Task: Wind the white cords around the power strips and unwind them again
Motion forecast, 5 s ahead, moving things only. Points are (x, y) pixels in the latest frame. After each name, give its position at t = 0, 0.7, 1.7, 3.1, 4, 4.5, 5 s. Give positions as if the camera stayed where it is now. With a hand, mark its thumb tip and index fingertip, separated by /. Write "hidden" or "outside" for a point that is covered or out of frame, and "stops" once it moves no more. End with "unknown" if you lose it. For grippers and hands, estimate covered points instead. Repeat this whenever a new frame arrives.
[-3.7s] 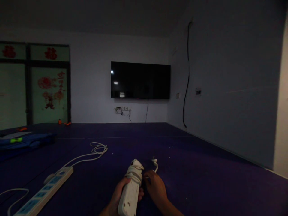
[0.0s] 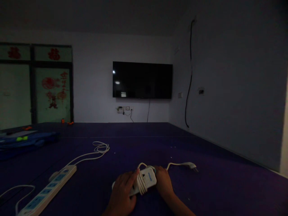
short white power strip with cord: (135, 183) (129, 176) (127, 175) (136, 182) (129, 176) (128, 174) (135, 184)
left hand: (129, 196)/(138, 171) (126, 185)/(129, 165) (126, 182)/(126, 164) (129, 194)/(136, 169) (127, 184)/(128, 167) (128, 180)/(126, 165) (129, 194)/(137, 174)
right hand: (155, 174)/(150, 174) (156, 169)/(151, 166) (143, 193)/(143, 193) (156, 167)/(153, 165) (154, 167)/(150, 165) (142, 184)/(138, 177) (158, 171)/(152, 169)

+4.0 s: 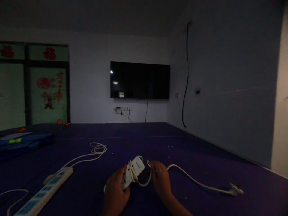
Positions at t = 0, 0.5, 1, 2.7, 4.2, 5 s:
short white power strip with cord: (126, 176) (125, 174) (133, 184) (126, 175) (126, 176) (122, 173)
left hand: (124, 185)/(125, 167) (125, 181)/(123, 166) (126, 195)/(134, 174) (125, 182)/(124, 166) (125, 183)/(124, 167) (122, 178)/(120, 164)
right hand: (152, 167)/(148, 165) (139, 184)/(136, 177) (155, 171)/(149, 169) (143, 180)/(141, 182) (149, 175)/(143, 166) unknown

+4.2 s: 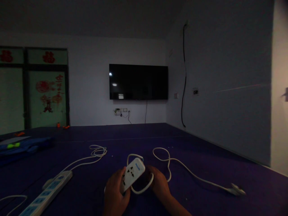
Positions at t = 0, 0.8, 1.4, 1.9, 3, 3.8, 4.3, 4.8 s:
short white power strip with cord: (126, 178) (122, 176) (130, 181) (131, 184) (123, 187) stops
left hand: (125, 185)/(124, 169) (122, 180)/(120, 167) (126, 190)/(129, 172) (125, 196)/(133, 175) (120, 194)/(128, 179) (132, 189)/(132, 181) stops

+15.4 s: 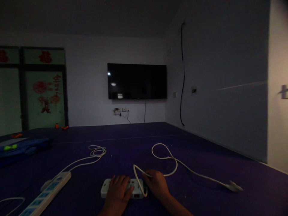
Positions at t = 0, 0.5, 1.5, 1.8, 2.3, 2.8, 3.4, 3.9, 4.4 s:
left hand: (132, 187)/(131, 180) (131, 187)/(132, 180) (132, 187)/(132, 180) (132, 186)/(132, 180) (131, 187)/(132, 180) (131, 187)/(132, 180) (131, 186)/(131, 181) (137, 180)/(135, 171) (137, 154)/(139, 154)

